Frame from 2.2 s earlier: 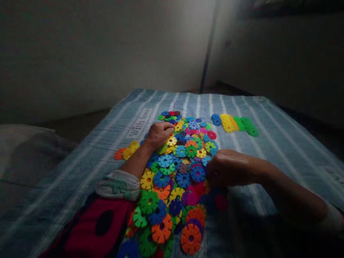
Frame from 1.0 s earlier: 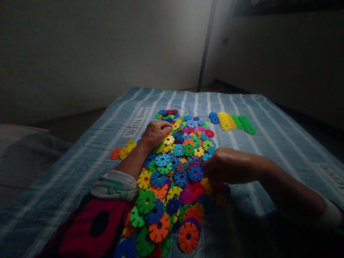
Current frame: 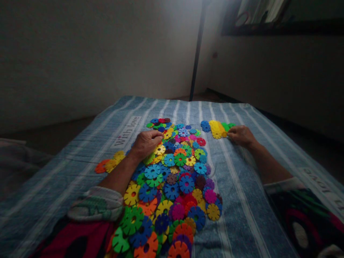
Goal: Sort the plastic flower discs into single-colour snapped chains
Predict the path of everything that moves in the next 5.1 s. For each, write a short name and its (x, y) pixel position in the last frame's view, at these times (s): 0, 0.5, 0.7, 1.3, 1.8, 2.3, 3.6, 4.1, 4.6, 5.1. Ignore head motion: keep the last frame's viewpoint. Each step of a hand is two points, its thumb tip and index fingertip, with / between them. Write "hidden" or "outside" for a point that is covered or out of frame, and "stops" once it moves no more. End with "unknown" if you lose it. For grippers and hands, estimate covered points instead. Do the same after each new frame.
yellow flower disc: (213, 211) (213, 211) (213, 211) (213, 211) (207, 205) (199, 198) (225, 136) (224, 135) (222, 138) (222, 138)
right hand: (229, 133)/(227, 135) (225, 138)/(228, 140) (224, 137)/(227, 139) (219, 143)/(222, 146) (211, 210)/(209, 211) (203, 202)/(206, 202) (226, 136)/(227, 137) (225, 138)/(226, 139) (208, 173)/(208, 171) (197, 236)/(191, 235)

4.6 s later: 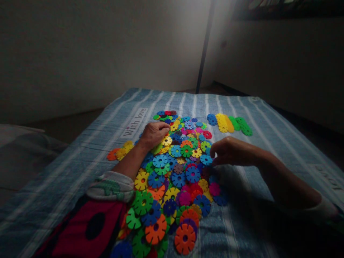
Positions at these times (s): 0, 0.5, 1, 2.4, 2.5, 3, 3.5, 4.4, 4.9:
yellow flower disc: (171, 196) (171, 196) (171, 196) (172, 207) (172, 209) (220, 128) (225, 128) stops
right hand: (213, 163)/(213, 162) (202, 219)/(197, 218) (202, 214)/(195, 212) (180, 206)/(179, 201) (178, 209)/(182, 207) (220, 125)/(223, 129) (225, 125)/(227, 127) (216, 136)/(218, 136) (196, 157)/(199, 153)

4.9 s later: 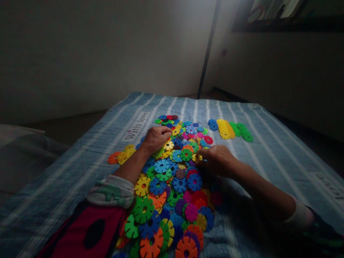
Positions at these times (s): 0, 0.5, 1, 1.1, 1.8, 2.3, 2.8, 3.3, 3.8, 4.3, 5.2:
yellow flower disc: (198, 158) (197, 157) (229, 135) (228, 135) (227, 136) (225, 137) (225, 137) (225, 137) (225, 137) (225, 137) hidden
yellow flower disc: (168, 229) (168, 229) (168, 229) (168, 229) (168, 229) (168, 229) (168, 229) (168, 229) (174, 205) (179, 186) (228, 134)
right hand: (197, 163)/(200, 158) (203, 156)/(204, 159) (234, 133)/(232, 137) (233, 134)/(231, 138) (228, 133)/(226, 133) (196, 161)/(198, 165) (192, 166)/(198, 171) (175, 212)/(185, 213) (172, 238)/(173, 236) (188, 189)/(183, 185) (235, 132)/(228, 130)

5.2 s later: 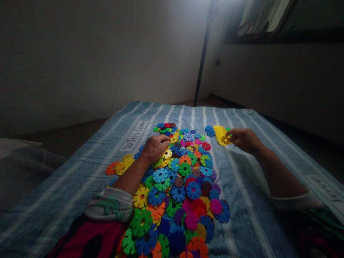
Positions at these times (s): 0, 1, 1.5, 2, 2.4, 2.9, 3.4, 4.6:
left hand: (168, 142)/(172, 142) (170, 147)/(170, 150) (150, 150)/(144, 154) (174, 156)/(160, 150) (191, 158)/(176, 147) (144, 165)/(130, 167) (172, 155)/(164, 147) (178, 157)/(177, 157)
right hand: (232, 138)/(226, 136) (217, 145)/(215, 147) (202, 160)/(201, 164) (212, 165)/(208, 166) (211, 166)/(208, 165) (210, 165)/(207, 164) (208, 164)/(205, 164) (207, 163)/(205, 164)

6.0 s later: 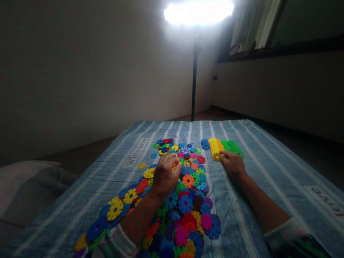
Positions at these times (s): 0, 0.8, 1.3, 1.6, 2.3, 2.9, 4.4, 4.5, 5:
yellow flower disc: hidden hidden hidden (164, 165) (158, 158) (158, 159) (217, 160) stops
left hand: (179, 163)/(179, 165) (168, 167)/(168, 168) (169, 169)/(169, 166) (165, 168)/(167, 166) (157, 160)/(159, 157) (157, 159)/(157, 160) (165, 168)/(165, 171) (165, 168)/(165, 171) (165, 173)/(164, 174)

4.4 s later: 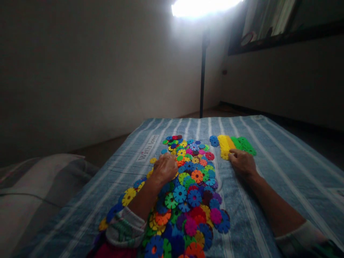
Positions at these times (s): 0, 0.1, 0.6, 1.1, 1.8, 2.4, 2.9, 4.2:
yellow flower disc: hidden hidden hidden hidden (168, 157) (198, 162) (228, 149) (227, 153)
right hand: (229, 153)/(227, 151) (229, 154)/(228, 151) (229, 154)/(226, 153) (225, 155)/(223, 156) (223, 156)/(220, 156) (203, 165)/(201, 164) (230, 149)/(230, 153) (228, 158)/(228, 158)

